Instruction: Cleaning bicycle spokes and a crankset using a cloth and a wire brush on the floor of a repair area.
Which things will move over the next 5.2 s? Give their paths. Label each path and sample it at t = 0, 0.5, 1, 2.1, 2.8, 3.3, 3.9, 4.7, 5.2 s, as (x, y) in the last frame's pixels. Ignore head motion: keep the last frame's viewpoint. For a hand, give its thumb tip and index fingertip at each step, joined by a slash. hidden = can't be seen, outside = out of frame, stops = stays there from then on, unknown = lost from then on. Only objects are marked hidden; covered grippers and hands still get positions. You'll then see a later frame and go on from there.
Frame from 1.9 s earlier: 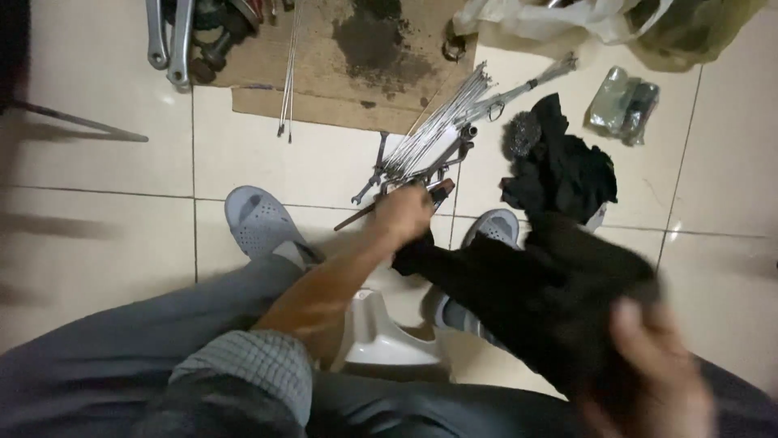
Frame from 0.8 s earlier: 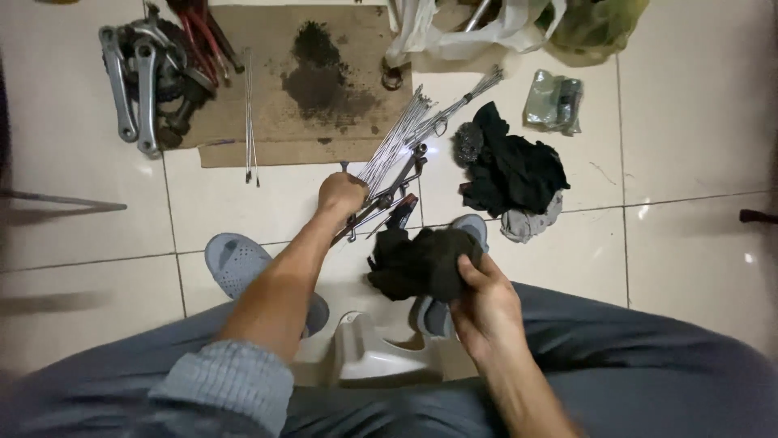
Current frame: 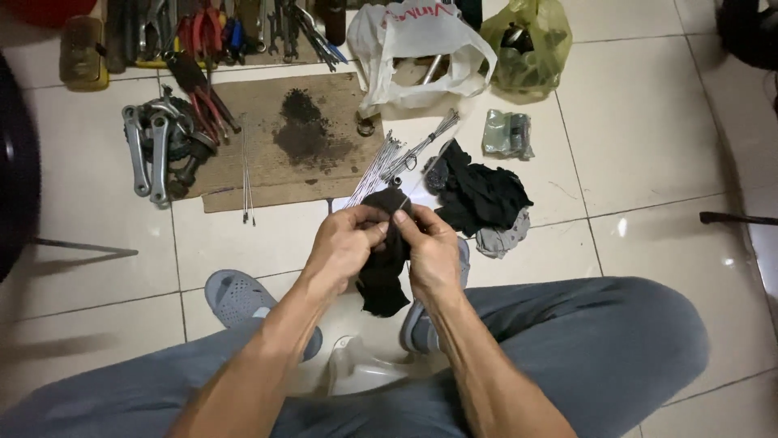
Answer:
black cleaning cloth: (385, 249) (422, 208) (380, 227) (390, 219) (405, 218) (433, 197) (440, 171) (405, 214) (427, 188)
silver bicycle spoke: (406, 201) (419, 199) (405, 178) (423, 188) (419, 195) (432, 213) (433, 195) (421, 218) (442, 211)
left hand: (393, 227)/(392, 218) (375, 274)/(378, 264) (374, 257)/(375, 248) (378, 275)/(388, 264) (373, 274)/(377, 267) (379, 293)/(387, 284) (387, 277)/(397, 268) (398, 271)/(408, 268) (406, 284)/(417, 278)
right hand: (393, 211)/(397, 204) (449, 144)/(446, 145) (387, 194)/(387, 194) (421, 180)/(423, 183) (431, 176)/(431, 178) (477, 131)/(471, 138) (493, 152)/(483, 116) (439, 179)/(428, 154) (473, 148)/(475, 142)

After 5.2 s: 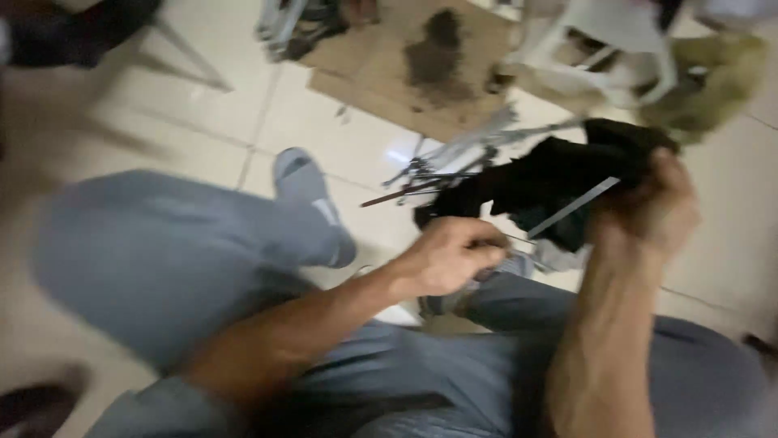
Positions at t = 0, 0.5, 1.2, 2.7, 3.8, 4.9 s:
black cleaning cloth: (565, 173) (505, 175) (454, 207) (453, 213) (433, 246) (456, 223)
silver bicycle spoke: (581, 202) (556, 174) (518, 115) (455, 99) (381, 31) (376, 57)
left hand: (500, 252)/(510, 251) (492, 206)/(488, 196) (524, 91)/(521, 82) (459, 112)/(450, 106) (369, 70)/(365, 69) (434, 153)/(433, 159)
right hand: (647, 157)/(653, 152) (519, 177)/(524, 172) (469, 208)/(473, 206) (480, 212)/(482, 211) (459, 293)/(467, 290) (463, 256)/(466, 262)

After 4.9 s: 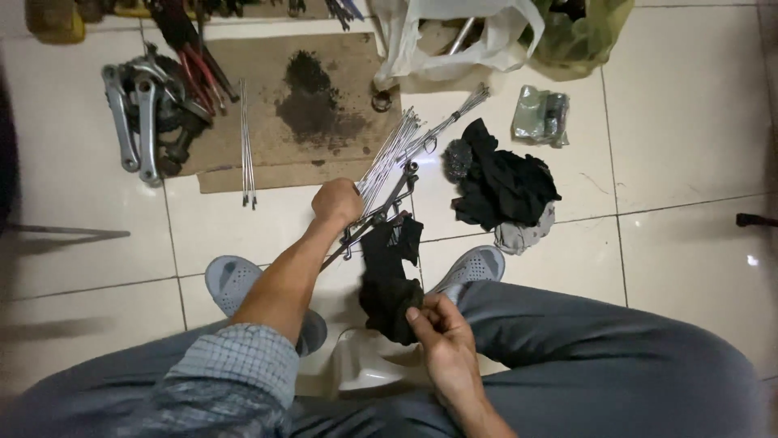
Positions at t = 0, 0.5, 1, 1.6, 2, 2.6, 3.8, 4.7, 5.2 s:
black cleaning cloth: (390, 280) (472, 250) (448, 261) (538, 168) (460, 212) (531, 153) (537, 160) (534, 166) (503, 201)
silver bicycle spoke: hidden (446, 138) (572, 130) (544, 235) (509, 146) (550, 225) (567, 239) (573, 214) (530, 185)
left hand: (351, 202)/(355, 205) (424, 187)/(422, 172) (457, 281)/(465, 265) (449, 341)/(458, 326) (433, 282)/(435, 274) (465, 337)/(459, 343) (466, 346)/(481, 333) (465, 320)/(473, 310) (447, 284)/(451, 280)
right hand: (411, 311)/(416, 317) (535, 225)/(540, 218) (475, 213)/(493, 183) (673, 61)/(652, 67) (487, 172)/(488, 175) (646, 60)/(644, 47) (689, 48)/(678, 57) (642, 71)/(638, 91) (539, 149)/(546, 166)

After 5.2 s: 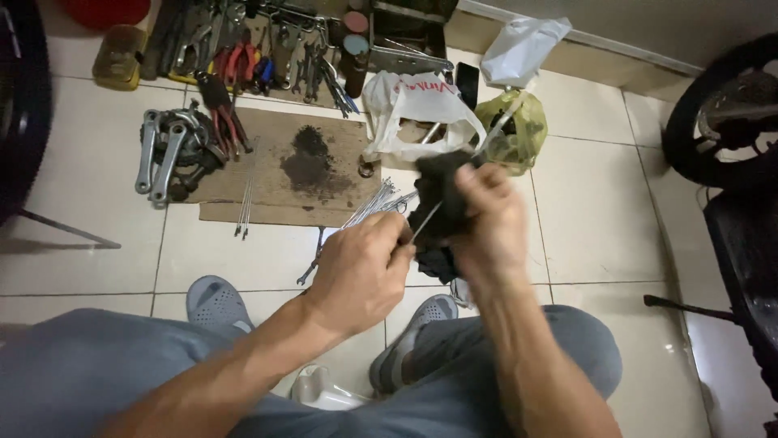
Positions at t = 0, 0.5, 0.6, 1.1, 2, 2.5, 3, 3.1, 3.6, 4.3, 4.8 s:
black cleaning cloth: (442, 197) (379, 252) (379, 250) (357, 285) (358, 271) (414, 204) (397, 223) (392, 228) (460, 188) (433, 209) (389, 261)
silver bicycle spoke: (456, 183) (408, 172) (407, 176) (384, 141) (374, 127) (437, 161) (444, 156) (455, 127) (467, 196) (438, 200) (331, 249)
left hand: (405, 245)/(408, 246) (414, 162)/(412, 159) (413, 166)/(415, 155) (401, 143)/(397, 142) (392, 144)/(380, 150) (407, 220)/(404, 215) (404, 233)/(411, 224) (403, 234)/(410, 224) (410, 261)/(415, 256) (374, 260)/(381, 254) (330, 257)/(333, 256)
right hand: (461, 165)/(466, 178) (403, 206)/(412, 207) (400, 210)/(408, 211) (377, 261)/(395, 261) (379, 235)/(395, 240) (443, 178)/(450, 180) (427, 186)/(433, 185) (418, 195)/(422, 191) (514, 144)/(510, 144) (478, 161)/(477, 163) (415, 241)/(423, 239)

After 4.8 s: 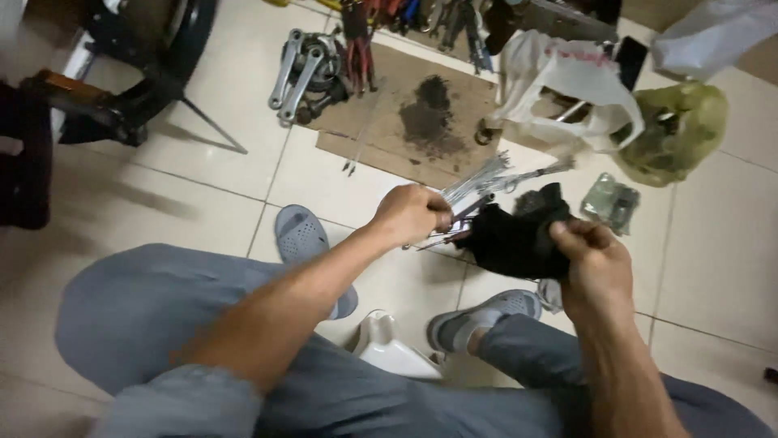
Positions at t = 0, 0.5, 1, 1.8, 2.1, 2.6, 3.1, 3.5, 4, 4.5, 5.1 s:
black cleaning cloth: (517, 240) (521, 266) (511, 256) (526, 252) (534, 251) (544, 245) (567, 253) (574, 244) (638, 236) (531, 247) (465, 255)
silver bicycle spoke: (447, 209) (372, 116) (375, 116) hidden hidden hidden hidden hidden hidden hidden hidden
silver bicycle spoke: hidden hidden hidden hidden hidden hidden (503, 176) (592, 182) (627, 243) (578, 221) (537, 161)
left hand: (446, 217)/(446, 216) (369, 166)/(367, 168) (365, 160)/(361, 162) (431, 206)/(423, 205) (430, 205)/(426, 207) (435, 206)/(433, 206) (481, 207)/(478, 203) (565, 216)/(565, 208) (556, 284)/(553, 274) (518, 275)/(511, 263) (499, 230)/(490, 229)
right hand: (556, 227)/(566, 228) (567, 288)/(576, 273) (545, 282)/(546, 264) (559, 280)/(564, 258) (565, 278)/(567, 262) (572, 265)/(577, 262) (609, 254)/(621, 243) (605, 220)/(614, 212) (712, 185)/(722, 195) (547, 233)/(558, 229) (487, 231)/(495, 228)

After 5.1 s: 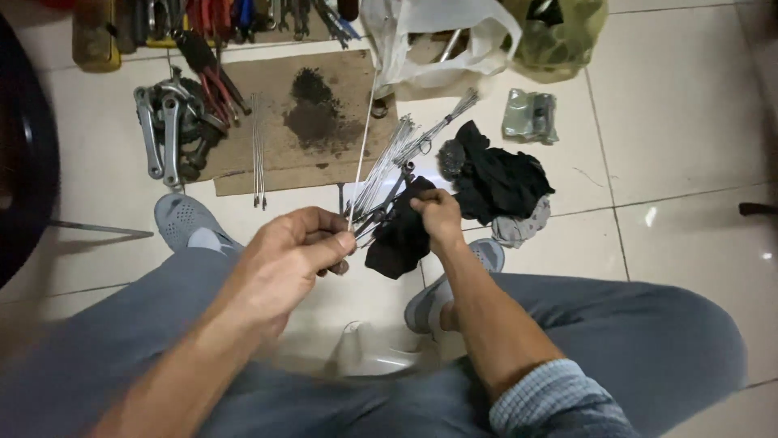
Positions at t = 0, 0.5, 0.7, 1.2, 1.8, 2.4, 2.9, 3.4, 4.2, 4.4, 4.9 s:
silver bicycle spoke: (362, 148) (356, 180) (347, 166) (341, 140) (356, 111) (388, 154) (373, 173) (372, 187) (348, 162) (363, 180) (343, 152)
steel wool scourer: (452, 158) (451, 155) (448, 153) (466, 102) (357, 169) (409, 49) (395, 79) (396, 81) (349, 152) (388, 72) (341, 171)
left hand: (353, 237)/(354, 233) (346, 262)/(348, 266) (338, 258)/(338, 263) (338, 237)/(339, 239) (349, 223)/(351, 210) (354, 266)/(363, 253) (341, 272)/(353, 258) (341, 277)/(346, 267) (329, 262)/(338, 248) (333, 266)/(346, 254) (315, 250)/(320, 231)
right hand: (410, 203)/(419, 195) (443, 166)/(460, 158) (437, 162)/(449, 143) (469, 113)/(481, 90) (355, 193)/(354, 153) (411, 86)/(424, 63) (393, 110)/(413, 64) (394, 122)/(400, 88) (349, 176)/(349, 142) (389, 117)/(390, 81) (333, 205)/(332, 169)

